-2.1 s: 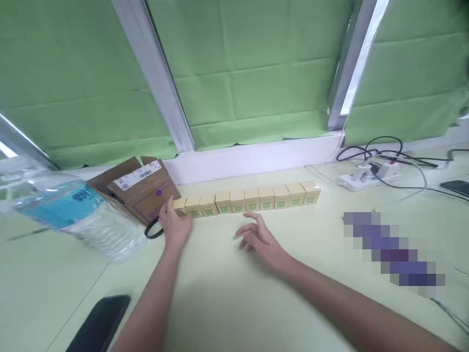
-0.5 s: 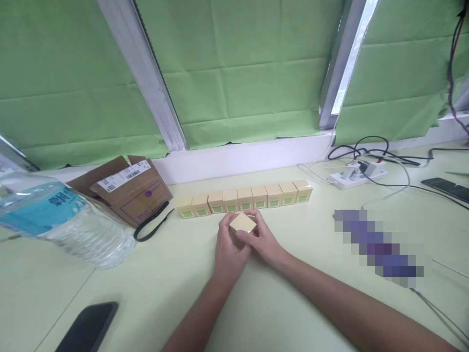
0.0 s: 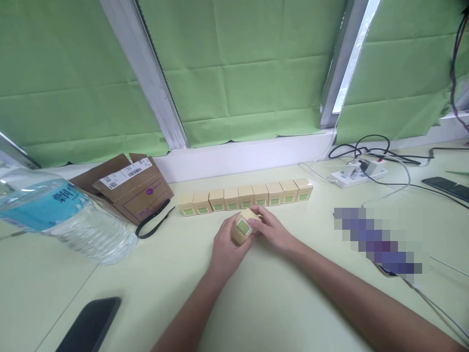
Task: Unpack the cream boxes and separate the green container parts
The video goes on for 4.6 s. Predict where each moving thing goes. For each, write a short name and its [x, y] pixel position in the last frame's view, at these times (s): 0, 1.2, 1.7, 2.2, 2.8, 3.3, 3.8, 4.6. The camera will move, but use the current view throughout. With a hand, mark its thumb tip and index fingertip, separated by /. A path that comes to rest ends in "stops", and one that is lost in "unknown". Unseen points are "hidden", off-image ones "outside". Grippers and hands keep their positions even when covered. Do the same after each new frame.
cream box with green label: [244, 226] [243, 235] [248, 232] [237, 227] [235, 226] [234, 227] [237, 230] [242, 231]
left hand: [252, 234]/[244, 216] [253, 245]/[250, 221] [253, 243]/[251, 221] [251, 235]/[241, 217] [247, 232]/[235, 215] [247, 230]/[235, 218] [249, 233]/[238, 218] [250, 235]/[252, 225]
right hand: [249, 220]/[247, 215] [251, 236]/[241, 220] [262, 235]/[242, 222] [260, 220]/[252, 211] [261, 213]/[258, 208] [252, 225]/[246, 220] [253, 224]/[250, 223] [255, 223]/[259, 228]

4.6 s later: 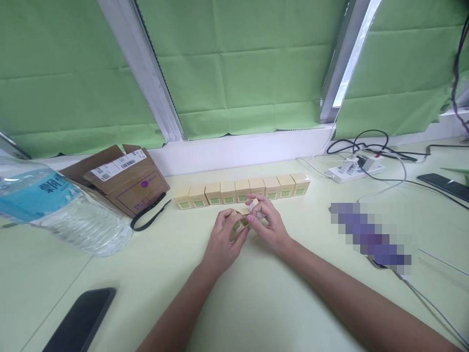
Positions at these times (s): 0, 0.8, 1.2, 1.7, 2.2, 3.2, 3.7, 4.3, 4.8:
cream box with green label: [236, 225] [235, 225] [237, 221] [236, 222] [232, 220] [201, 205] [161, 206] [166, 198] [160, 202]
green container lid with yellow loop: hidden hidden hidden [246, 219] [255, 205] [245, 223] [240, 229] stops
clear container base: hidden hidden hidden hidden [246, 212] [246, 233] [240, 239] stops
left hand: [244, 228]/[247, 218] [242, 227]/[245, 213] [242, 228]/[248, 217] [240, 227]/[244, 212] [236, 225]/[239, 207] [205, 210]/[199, 212] [170, 208]/[161, 210] [174, 206]/[167, 196] [167, 203]/[149, 191]
right hand: [250, 217]/[253, 222] [250, 219]/[241, 219] [245, 219]/[246, 226] [251, 212]/[251, 215] [264, 201]/[261, 204] [247, 214]/[246, 218] [241, 222]/[240, 226] [240, 223]/[239, 228] [238, 228]/[236, 227]

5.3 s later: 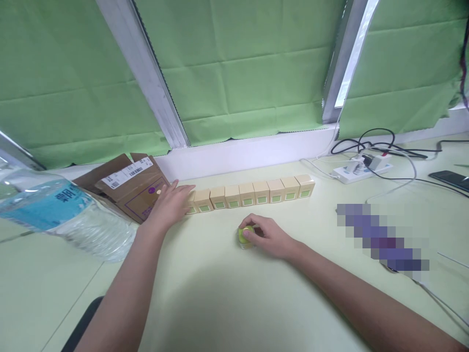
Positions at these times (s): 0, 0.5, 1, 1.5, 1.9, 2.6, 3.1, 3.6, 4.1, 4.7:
cream box with green label: [189, 204] [190, 203] [185, 187] [253, 221] [262, 260] [240, 236] [237, 225] [240, 234] [241, 235] [237, 236]
left hand: [188, 207]/[195, 188] [186, 203]/[196, 190] [182, 192]/[185, 173] [246, 212]/[243, 200] [257, 248]/[260, 238] [230, 222]/[233, 218] [226, 221]/[226, 212] [237, 230]/[233, 213] [230, 229]/[232, 214] [226, 227]/[230, 216]
right hand: [244, 231]/[242, 232] [244, 231]/[242, 232] [244, 231]/[243, 232] [246, 230]/[244, 225] [246, 226]/[245, 222] [254, 224]/[261, 238] [250, 233]/[246, 222] [252, 241]/[243, 214] [254, 240]/[242, 221] [251, 238]/[242, 222]

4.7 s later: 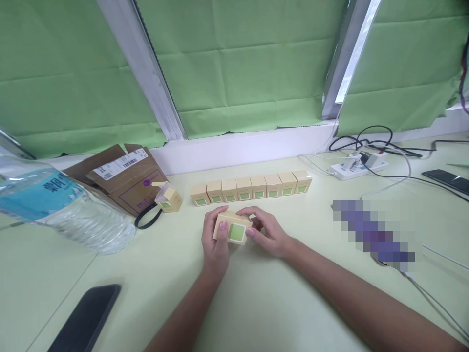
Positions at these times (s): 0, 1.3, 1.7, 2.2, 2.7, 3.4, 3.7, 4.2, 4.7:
cream box with green label: [232, 229] [222, 223] [225, 224] stops
left hand: [222, 221]/[226, 210] [212, 214]/[217, 207] [214, 216]/[218, 210] [216, 217]/[217, 210] [217, 218]/[216, 211] [215, 218]/[213, 210] [214, 218]/[212, 211] [220, 219]/[215, 208] [219, 223]/[206, 209]
right hand: [246, 231]/[238, 216] [249, 228]/[247, 217] [253, 223]/[244, 222] [250, 226]/[249, 228] [246, 227]/[244, 231] [247, 222]/[240, 220] [250, 218]/[239, 211] [244, 223]/[239, 217] [242, 227]/[236, 216]

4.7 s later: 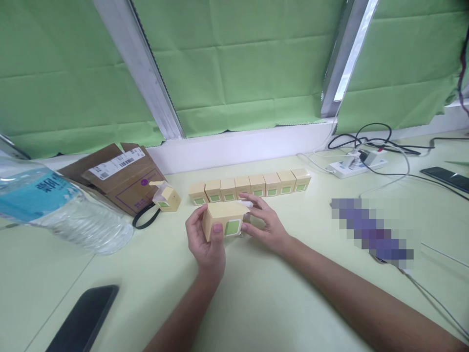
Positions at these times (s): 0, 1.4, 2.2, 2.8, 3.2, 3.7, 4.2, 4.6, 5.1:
cream box with green label: [224, 221] [221, 219] [204, 213] [199, 208] [201, 199] [204, 200] [191, 192] [179, 193] [180, 206]
green-lidded container with yellow loop: hidden [244, 223] [246, 208] [252, 202] [254, 208] [250, 215] stops
left hand: [217, 222]/[204, 209] [211, 218]/[205, 201] [187, 212]/[187, 199] [180, 207]/[186, 206] [191, 206]/[187, 212] [193, 207]/[190, 212] [189, 204]/[186, 197] [180, 205]/[169, 196] [179, 217]/[174, 214]
right hand: [240, 226]/[235, 216] [237, 234]/[240, 211] [245, 223]/[254, 202] [249, 212]/[252, 198] [252, 215]/[248, 200] [252, 224]/[242, 210] stops

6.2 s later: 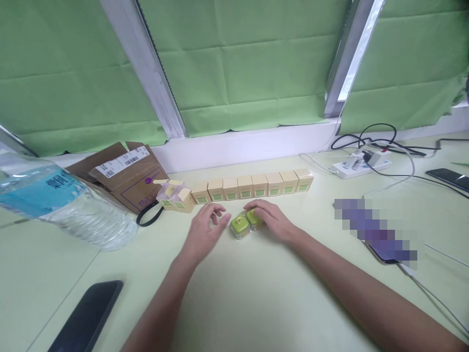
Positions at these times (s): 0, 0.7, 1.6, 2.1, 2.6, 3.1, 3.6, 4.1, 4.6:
green container lid with yellow loop: [240, 224] [241, 224] [241, 221] [230, 213] [241, 217] [237, 217] [217, 210] [225, 215] [233, 220]
clear container base: [240, 234] [242, 232] [242, 230] [237, 221] [250, 218] [247, 217] [255, 203] [259, 200] [248, 208]
left hand: [228, 216]/[226, 215] [246, 233]/[244, 217] [246, 231]/[244, 213] [236, 214]/[228, 210] [235, 213]/[233, 217] [231, 213]/[229, 216] [208, 207]/[208, 212] [219, 208]/[218, 213] [230, 212]/[227, 216]
right hand: [255, 207]/[246, 212] [258, 204]/[252, 210] [252, 208]/[248, 214] [246, 224]/[243, 208] [243, 230]/[242, 208] [242, 231]/[239, 207] [253, 212]/[254, 188] [256, 202]/[257, 198] [252, 208]/[250, 208]

